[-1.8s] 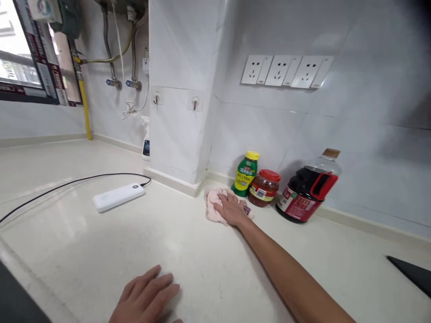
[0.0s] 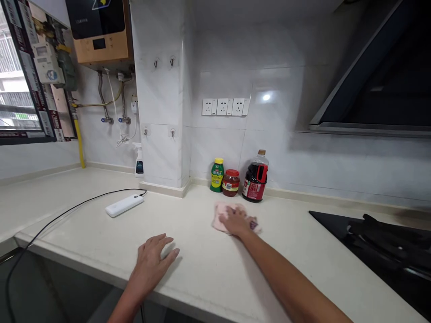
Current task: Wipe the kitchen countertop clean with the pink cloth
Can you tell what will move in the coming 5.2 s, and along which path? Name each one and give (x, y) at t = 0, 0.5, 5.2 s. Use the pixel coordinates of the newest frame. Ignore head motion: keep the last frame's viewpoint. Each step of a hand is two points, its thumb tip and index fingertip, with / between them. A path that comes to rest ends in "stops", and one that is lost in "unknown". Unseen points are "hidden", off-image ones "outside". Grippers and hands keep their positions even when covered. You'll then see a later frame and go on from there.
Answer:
pink cloth: (233, 218) (225, 306) outside
left hand: (174, 250)/(173, 242) (172, 246)/(172, 239) outside
right hand: (223, 217)/(229, 209) (211, 285)/(205, 258) unknown

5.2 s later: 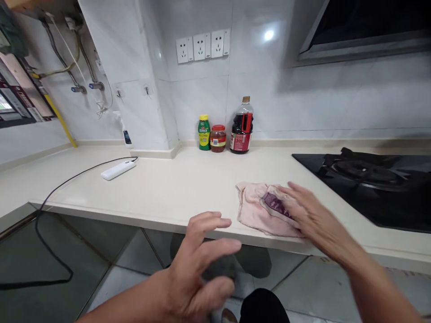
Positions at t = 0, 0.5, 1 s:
pink cloth: (268, 209) (217, 221) (389, 244)
left hand: (226, 294)/(237, 254) (197, 196)/(201, 192) (191, 199)/(193, 199)

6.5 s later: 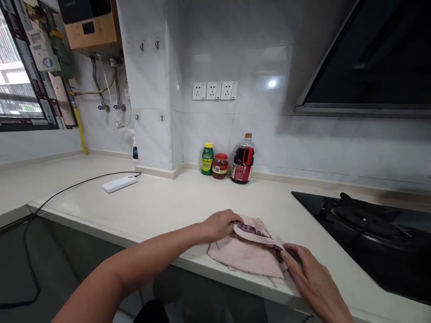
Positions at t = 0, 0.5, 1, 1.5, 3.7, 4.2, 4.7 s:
pink cloth: (247, 248) (248, 244) (233, 239) (236, 238) (217, 232) (218, 226) (230, 224)
left hand: (239, 229)/(246, 224) (237, 218)/(237, 216) (218, 200)/(217, 201) (224, 227)/(221, 209) (173, 195)/(174, 202) (169, 211)/(169, 207) (161, 216)/(164, 215)
right hand: (284, 254)/(283, 247) (270, 223)/(268, 227) (256, 242)/(253, 237) (262, 230)/(259, 235) (263, 219)/(261, 221) (264, 231)/(272, 241) (258, 204)/(261, 209)

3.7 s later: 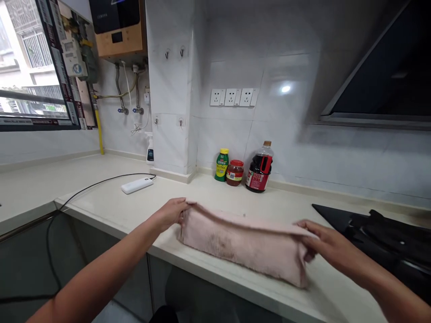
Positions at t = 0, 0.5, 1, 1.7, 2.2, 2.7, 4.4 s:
pink cloth: (242, 242) (238, 235) (251, 234) (205, 231) (252, 206) (305, 233) hidden
left hand: (197, 200)/(195, 208) (189, 216)/(188, 211) (182, 221)/(184, 220) (183, 220)/(185, 219) (183, 219)/(184, 220) (187, 222)/(187, 221) (186, 224)/(185, 221)
right hand: (293, 233)/(289, 235) (287, 244)/(296, 255) (282, 215)/(286, 220) (185, 250)/(183, 230) (241, 203)/(242, 198) (273, 235)/(287, 225) unknown

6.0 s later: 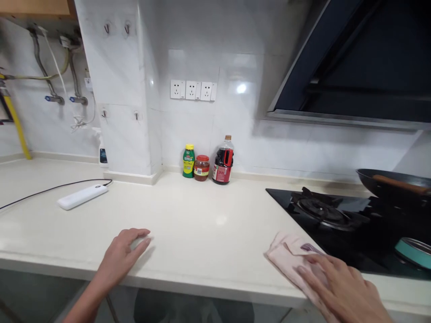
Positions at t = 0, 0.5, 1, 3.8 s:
pink cloth: hidden (276, 217) (236, 198) (157, 218)

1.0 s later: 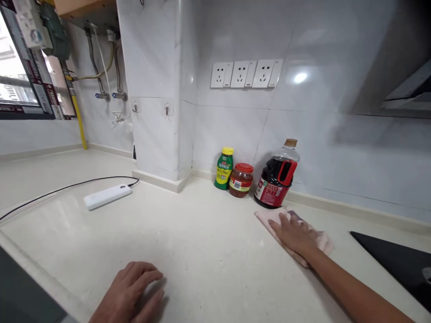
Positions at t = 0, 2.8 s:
pink cloth: (292, 233) (174, 244)

